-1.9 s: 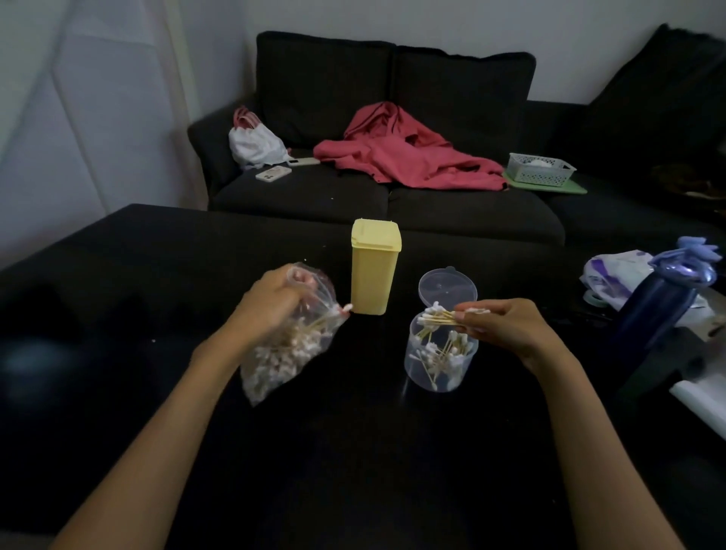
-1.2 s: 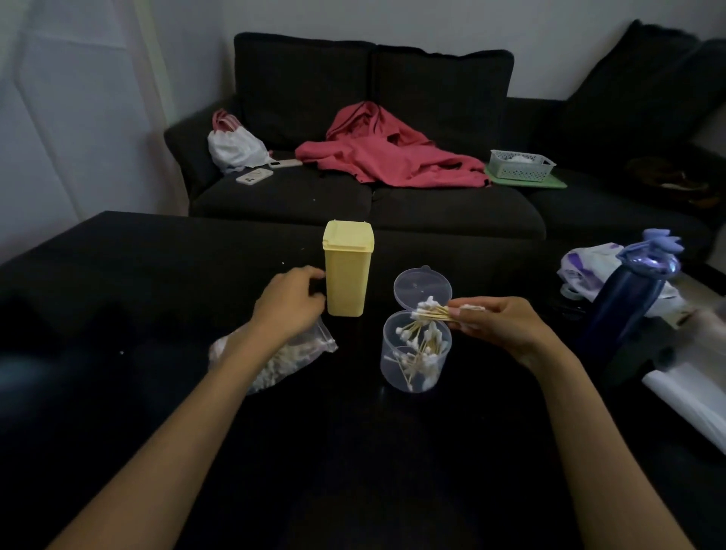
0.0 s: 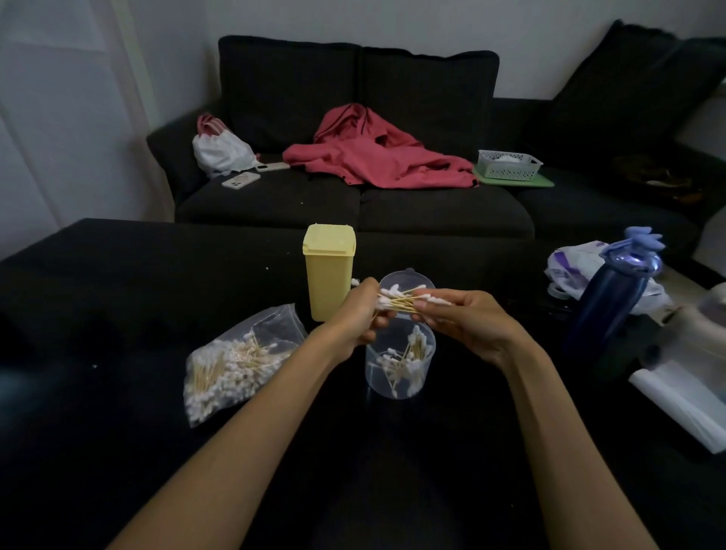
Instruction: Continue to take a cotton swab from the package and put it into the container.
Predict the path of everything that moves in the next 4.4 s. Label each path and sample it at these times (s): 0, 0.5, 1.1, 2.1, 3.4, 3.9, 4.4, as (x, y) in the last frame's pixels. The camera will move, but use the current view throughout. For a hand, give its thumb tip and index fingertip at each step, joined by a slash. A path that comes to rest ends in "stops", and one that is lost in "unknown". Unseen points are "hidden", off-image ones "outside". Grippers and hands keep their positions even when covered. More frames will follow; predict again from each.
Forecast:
bunch of cotton swabs: (404, 299) (404, 296) (409, 302) (431, 304) (442, 328) (434, 319) (421, 315)
left hand: (377, 288)/(393, 307) (383, 275)/(394, 304) (390, 280)/(404, 300) (391, 272)/(407, 278) (395, 310)/(407, 320) (401, 312)/(414, 313) (407, 300)/(412, 304)
right hand: (414, 307)/(411, 298) (400, 295)/(401, 292) (430, 270)/(406, 277) (454, 264)/(441, 294) (417, 294)/(419, 313) (419, 293)/(425, 319) (415, 281)/(403, 301)

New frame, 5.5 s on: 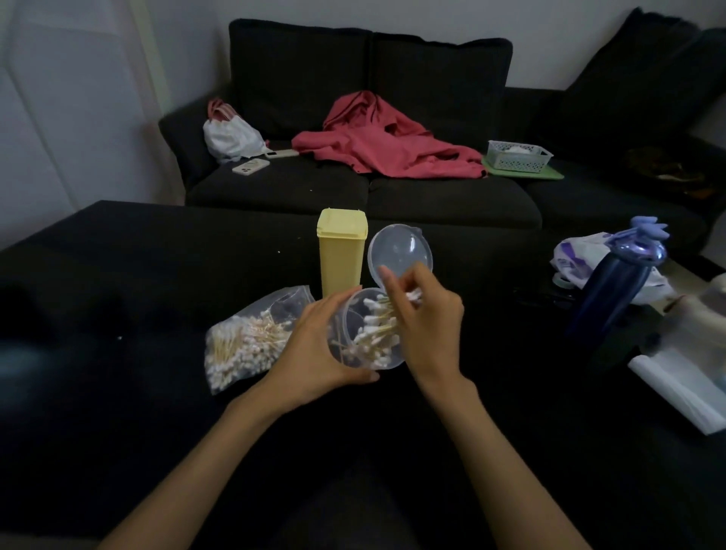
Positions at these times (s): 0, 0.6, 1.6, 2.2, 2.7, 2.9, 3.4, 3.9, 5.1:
clear round container with hinged lid: (370, 330) (350, 314) (357, 321) (354, 315) (355, 314) (366, 331) (367, 320) (354, 309) (389, 346)
left hand: (386, 379)/(367, 286) (364, 355)/(342, 275) (371, 366)/(350, 278) (369, 362)/(347, 278) (367, 358)/(346, 275) (383, 370)/(369, 287) (382, 361)/(360, 278) (371, 353)/(344, 268) (399, 384)/(387, 316)
right hand: (380, 271)/(394, 292) (331, 295)/(323, 303) (354, 323)/(344, 316) (369, 310)/(367, 302) (371, 293)/(373, 290) (362, 301)/(367, 302) (369, 305)/(372, 298) (376, 318)/(360, 304) (417, 335)/(425, 333)

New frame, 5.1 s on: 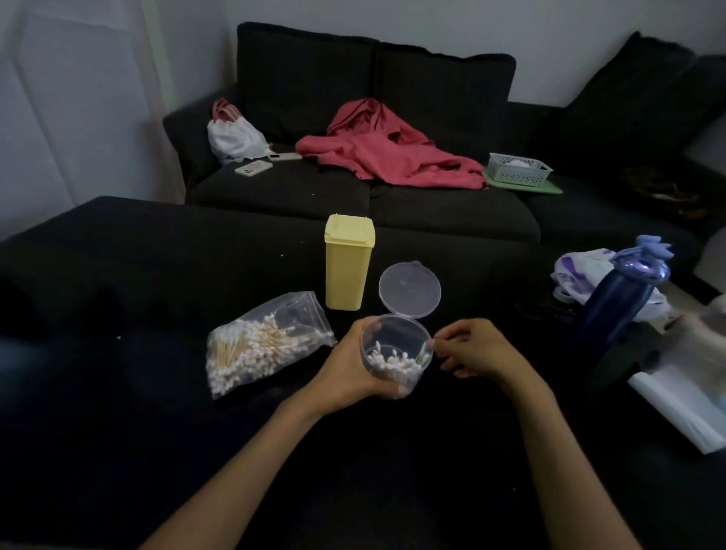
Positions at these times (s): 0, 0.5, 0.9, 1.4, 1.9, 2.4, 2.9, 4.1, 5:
clear plastic bag of cotton swabs: (263, 342) (263, 342) (265, 345) (231, 382) (243, 389) (247, 392) (246, 396) (270, 379) (284, 372)
left hand: (405, 393)/(395, 325) (321, 319)/(323, 287) (249, 372)/(257, 322) (232, 384)/(242, 320) (233, 393)/(262, 353) (245, 409)/(259, 340) (241, 416)/(260, 346) (296, 393)/(285, 338) (312, 391)/(299, 350)
right hand: (424, 344)/(432, 343) (441, 312)/(440, 307) (326, 326)/(329, 310) (305, 383)/(297, 374) (308, 401)/(316, 398) (313, 382)/(315, 398) (292, 357)/(288, 377) (310, 343)/(312, 359) (330, 338)/(320, 327)

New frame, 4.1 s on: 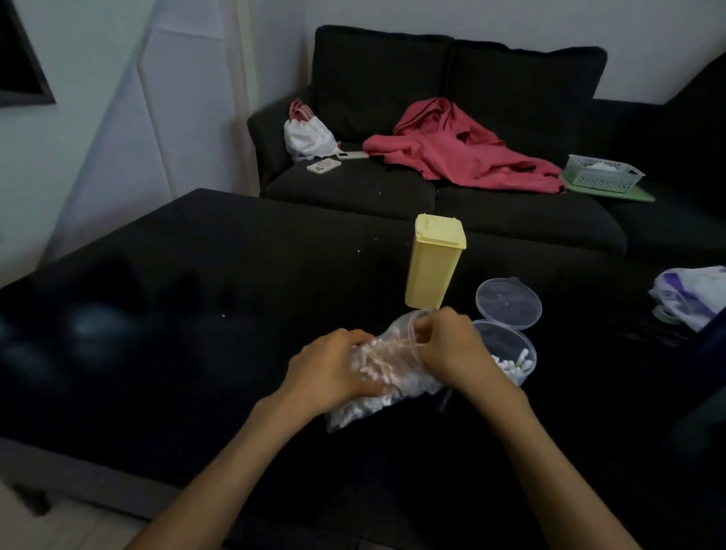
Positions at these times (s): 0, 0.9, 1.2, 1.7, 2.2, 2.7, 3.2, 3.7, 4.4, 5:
clear plastic bag of cotton swabs: (383, 370) (398, 364) (407, 363) (428, 353) (438, 352) (386, 339) (385, 354) stops
bunch of cotton swabs: hidden (433, 323) (451, 316) (463, 311) (485, 299) (513, 288) (516, 297) (500, 292) (469, 296) (490, 271)
left hand: (392, 386)/(378, 332) (411, 386)/(391, 345) (416, 382)/(399, 343) (434, 371)/(412, 333) (442, 369)/(420, 340) (383, 347)/(364, 323) (486, 275)/(473, 307) (522, 263)/(531, 296) (477, 272)/(485, 268) (488, 242)/(495, 241)
right hand: (406, 339)/(414, 355) (429, 336)/(419, 324) (439, 329)/(432, 315) (449, 326)/(441, 315) (483, 304)/(478, 292) (519, 290)/(517, 282) (521, 297)/(514, 291) (504, 292)/(500, 286) (512, 294)/(519, 290) (529, 297)/(511, 292)

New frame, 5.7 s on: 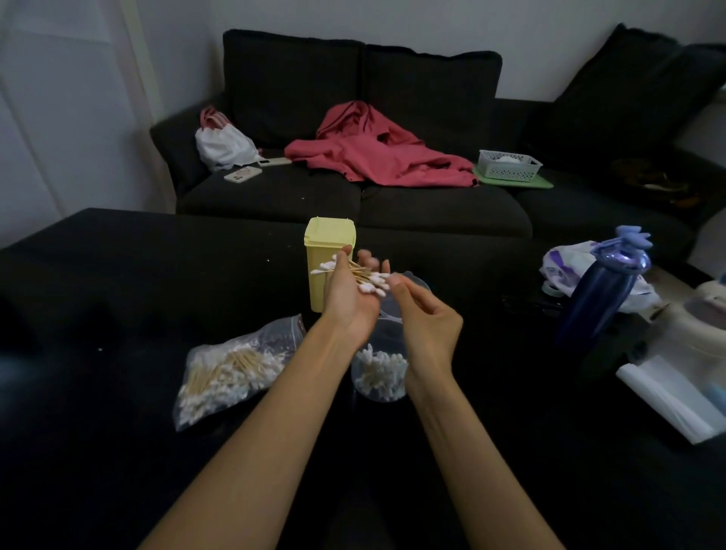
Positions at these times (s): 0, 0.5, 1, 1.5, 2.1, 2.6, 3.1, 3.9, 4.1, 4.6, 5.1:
clear round container with hinged lid: (381, 363) (381, 363) (381, 363) (381, 363) (387, 361) (369, 346) (353, 357) (345, 328) (359, 332) (380, 346) (387, 361)
bunch of cotton swabs: (356, 274) (424, 281) (399, 286) (393, 305) (402, 310) (397, 315) (372, 342) hidden hidden hidden hidden
left hand: (348, 249)/(357, 243) (453, 268)/(467, 311) (377, 316)/(383, 309) (386, 336)/(384, 297) (371, 373)/(350, 312) (382, 387)/(361, 308) (363, 385)/(343, 305) (359, 365)/(329, 287) (376, 372)/(343, 294) (393, 389)/(369, 305) (400, 395)/(382, 331)
right hand: (393, 277)/(396, 273) (468, 287)/(432, 266) (368, 272)/(376, 285) (401, 269)/(402, 286) (408, 283)/(414, 299) (395, 288)/(410, 305) (369, 327)/(383, 329) (372, 319)/(370, 353) (366, 341)/(375, 376) (395, 378)/(404, 405) (427, 343)/(420, 339)

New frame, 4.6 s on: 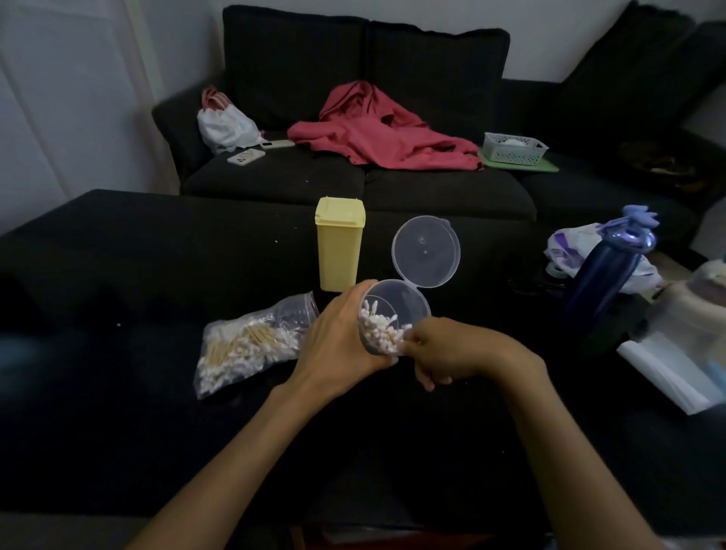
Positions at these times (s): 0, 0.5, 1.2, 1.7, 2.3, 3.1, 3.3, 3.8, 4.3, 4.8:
clear plastic bag of cotton swabs: (252, 345) (252, 345) (252, 345) (257, 348) (254, 382) (251, 373) (251, 374) (230, 367) (145, 356) (145, 356)
clear round container with hinged lid: (392, 319) (397, 334) stops
bunch of cotton swabs: hidden hidden hidden hidden hidden hidden (313, 342) (309, 334) (322, 305) (314, 314)
left hand: (404, 360)/(381, 280) (410, 367)/(392, 307) (317, 299)/(317, 257) (249, 358)/(256, 315) (267, 396)/(268, 341) (268, 394)/(269, 338) (263, 391)/(272, 340) (247, 379)/(257, 340) (232, 298)/(220, 278) (290, 271)/(302, 320)
right hand: (406, 350)/(414, 375) (437, 318)/(430, 314) (424, 287)/(420, 290) (291, 353)/(302, 338) (304, 374)/(298, 379) (304, 348)/(299, 356) (298, 354)/(292, 345) (304, 338)/(299, 346) (314, 300)/(309, 298) (297, 310)/(287, 309)

